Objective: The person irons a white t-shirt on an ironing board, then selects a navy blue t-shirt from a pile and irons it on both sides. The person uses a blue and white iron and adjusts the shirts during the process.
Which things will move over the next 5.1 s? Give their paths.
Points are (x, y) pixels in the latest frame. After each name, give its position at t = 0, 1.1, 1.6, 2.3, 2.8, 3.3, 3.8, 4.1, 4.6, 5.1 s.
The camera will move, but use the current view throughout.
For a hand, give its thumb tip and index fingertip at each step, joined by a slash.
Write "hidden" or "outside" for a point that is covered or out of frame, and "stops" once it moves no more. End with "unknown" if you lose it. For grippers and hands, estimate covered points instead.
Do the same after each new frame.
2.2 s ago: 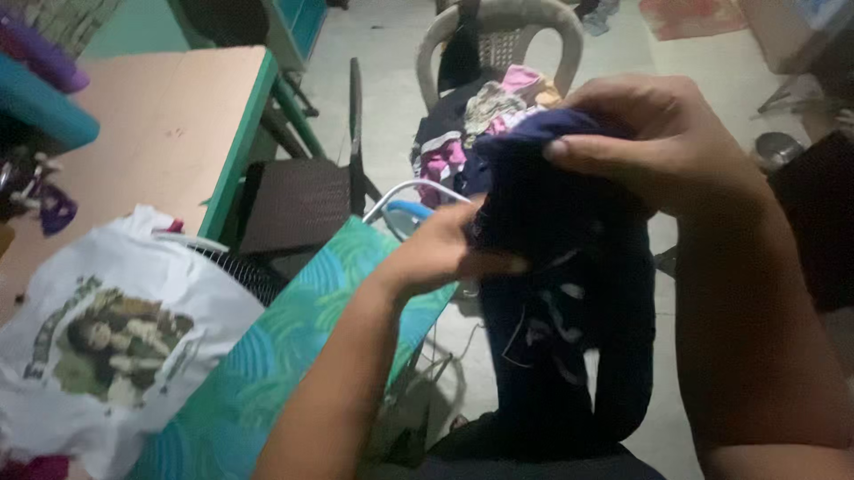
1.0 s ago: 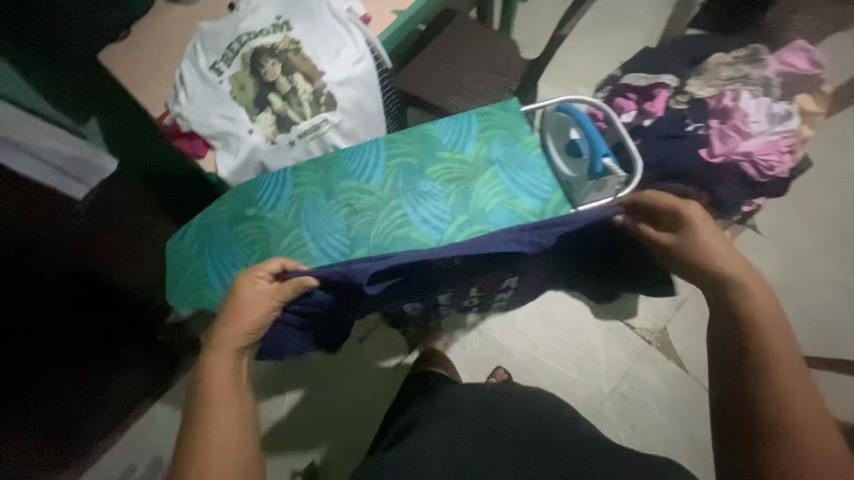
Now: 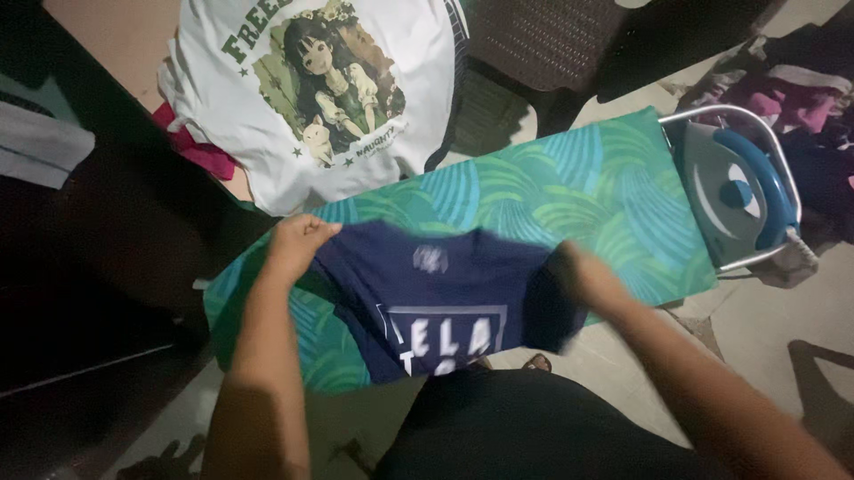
navy blue printed t-shirt: (438, 300) (490, 268) (510, 262) (505, 250) (528, 268) (511, 272) (505, 271) stops
blue and white iron: (737, 193) (737, 193) (737, 193) (737, 193) (738, 191) (706, 227) (638, 236) (636, 235) (620, 220) (645, 262)
left hand: (337, 226)/(324, 234) (360, 260)/(337, 265) (512, 238)/(512, 229) (641, 204)/(643, 196) (594, 189)/(569, 186) (562, 195)/(551, 189) (537, 198)/(520, 190) (532, 206)/(518, 159) stops
right hand: (554, 263)/(561, 256) (636, 200)/(664, 195) (631, 245)/(635, 239) (644, 271)/(643, 272) (748, 190)/(768, 166) (711, 227)/(723, 205) (635, 228)/(651, 220) (631, 228)/(647, 217) (617, 208)/(638, 205) (642, 255)/(659, 247)

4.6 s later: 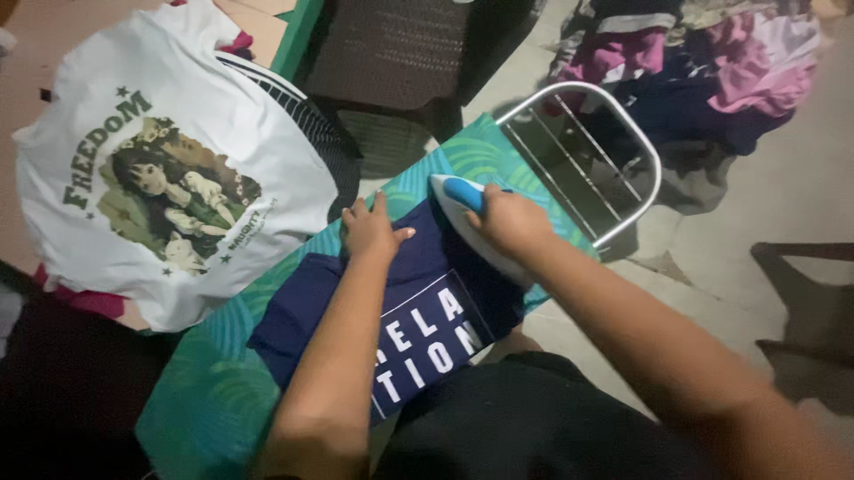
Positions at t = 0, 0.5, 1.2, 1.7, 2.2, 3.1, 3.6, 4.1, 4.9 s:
navy blue printed t-shirt: (403, 304) (406, 305) (403, 307) (401, 310) (404, 306) (406, 300) (420, 289) (411, 274) (411, 303)
blue and white iron: (480, 224) (516, 254) (542, 271) (498, 225) (531, 246) (503, 236) (602, 188) (611, 192) (532, 218)
left hand: (412, 234)/(379, 192) (412, 235)/(377, 192) (412, 236)/(379, 191) (412, 237)/(379, 193) (412, 234)/(377, 190) (412, 229)/(381, 188) (449, 213)/(441, 200) (482, 175)/(483, 162) (304, 318)/(287, 324)
right hand: (468, 216)/(491, 204) (508, 252)/(525, 235) (535, 265)/(558, 251) (488, 213)/(511, 204) (523, 238)/(546, 231) (494, 233)/(512, 214) (589, 178)/(615, 165) (595, 173)/(626, 171) (531, 219)/(554, 196)

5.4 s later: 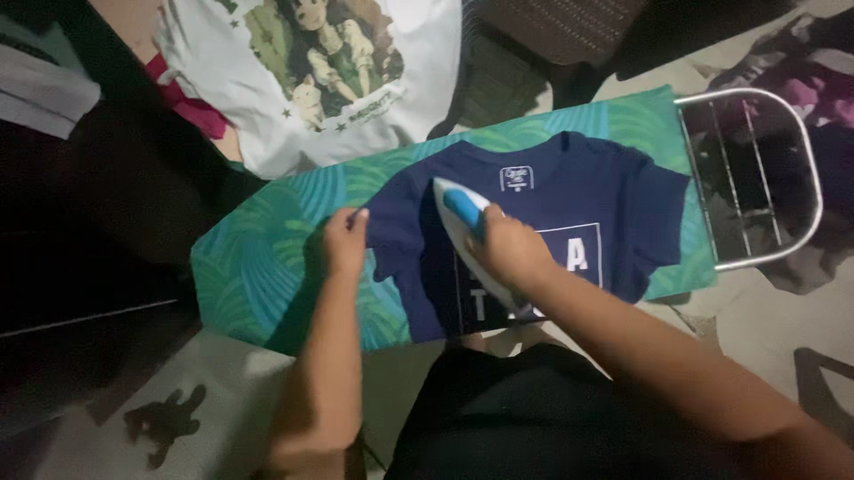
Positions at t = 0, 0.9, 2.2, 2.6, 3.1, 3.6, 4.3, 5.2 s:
navy blue printed t-shirt: (534, 233) (495, 223) (486, 215) (486, 215) (486, 215) (532, 222) (509, 226) (523, 233)
blue and white iron: (480, 240) (446, 255) (399, 241) (406, 253) (422, 253) (480, 216) (574, 234) (630, 268)
left hand: (367, 215)/(359, 217) (358, 214)/(342, 212) (325, 246)/(300, 227) (328, 248)/(304, 228) (326, 239)/(312, 228) (407, 214)/(382, 179) (464, 202)/(445, 161) (463, 209)/(447, 172)
right hand: (470, 238)/(492, 223) (437, 259)/(451, 238) (385, 247)/(402, 230) (386, 253)/(406, 235) (416, 259)/(428, 240) (475, 217)/(492, 203) (575, 229)/(600, 227) (628, 255)/(648, 261)

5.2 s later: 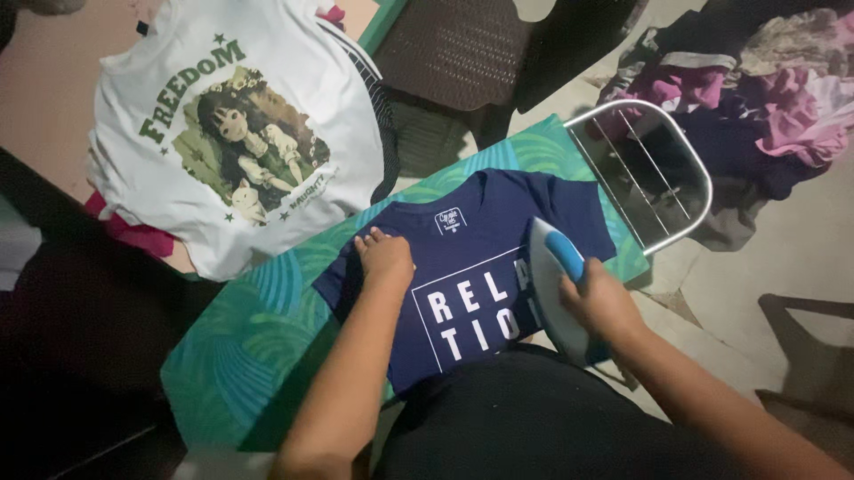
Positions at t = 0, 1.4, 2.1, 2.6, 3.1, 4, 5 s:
navy blue printed t-shirt: (467, 277) (485, 277) (479, 255) (473, 249) (471, 254) (476, 260) (485, 254)
blue and white iron: (566, 287) (649, 177) (655, 179) (655, 179) (655, 179) (655, 179) (648, 181)
left hand: (410, 266)/(388, 236) (392, 278)/(339, 247) (332, 195)/(316, 198) (354, 231)/(354, 266) (342, 222)/(322, 227) (418, 373)/(417, 371) (486, 318)/(467, 285)
right hand: (557, 278)/(577, 277) (649, 159)/(670, 148) (581, 127)/(585, 118) (558, 164)/(574, 175) (551, 148)/(558, 147) (619, 265)/(612, 265) (664, 181)/(681, 150)

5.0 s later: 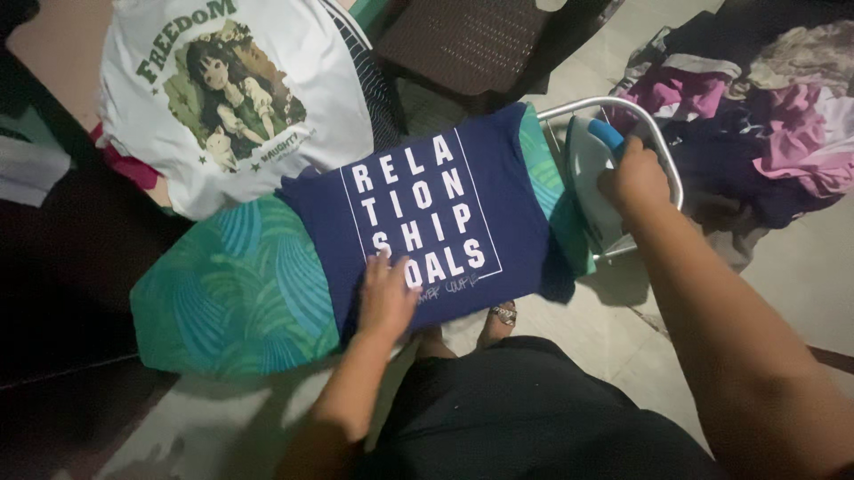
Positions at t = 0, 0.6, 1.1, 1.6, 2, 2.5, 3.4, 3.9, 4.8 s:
navy blue printed t-shirt: (424, 229) (418, 217) (413, 217) (406, 214) (412, 225) (419, 234) (439, 226) (437, 228) (416, 237)
blue and white iron: (603, 176) (522, 259) (518, 188) (505, 206) (503, 257) (413, 234) (345, 271) (329, 259) (541, 274)
left hand: (419, 291)/(404, 257) (438, 265)/(417, 210) (430, 275)/(410, 210) (429, 272)/(408, 209) (379, 235)/(367, 217) (310, 213)/(305, 226) (308, 213)/(295, 208) (303, 211)/(292, 207) (355, 333)/(355, 328)
right hand: (609, 174)/(629, 144) (520, 256)/(540, 225) (511, 175)/(531, 165) (498, 199)/(517, 181) (496, 258)/(507, 228) (402, 235)/(414, 215) (336, 276)/(339, 260) (326, 262)/(328, 247) (551, 288)/(547, 248)

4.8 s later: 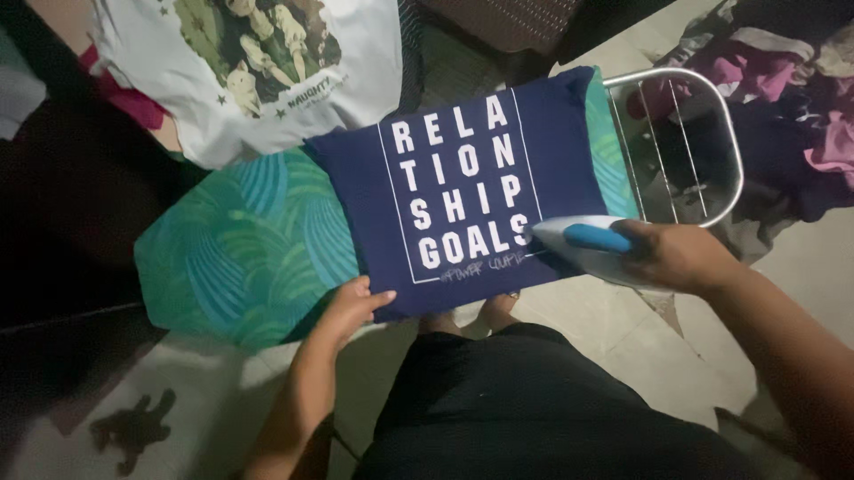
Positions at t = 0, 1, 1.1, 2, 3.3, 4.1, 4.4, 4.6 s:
navy blue printed t-shirt: (464, 197) (470, 196) (470, 194) (473, 196) (488, 183) (492, 180) (496, 180) (499, 182)
blue and white iron: (598, 249) (521, 247) (582, 215) (678, 157) (686, 154) (686, 154) (669, 157) (667, 159)
left hand: (392, 293)/(390, 288) (382, 280)/(374, 267) (409, 268)/(403, 252) (411, 216)/(401, 199) (361, 129)/(346, 122) (387, 255)/(367, 252) (440, 240)/(426, 200) (478, 243)/(470, 212)
right hand: (617, 266)/(614, 223) (540, 254)/(536, 221) (602, 223)/(610, 186) (650, 152)/(677, 120) (591, 75)/(595, 73) (642, 225)/(649, 215) (692, 157)/(710, 118) (686, 163)/(721, 125)

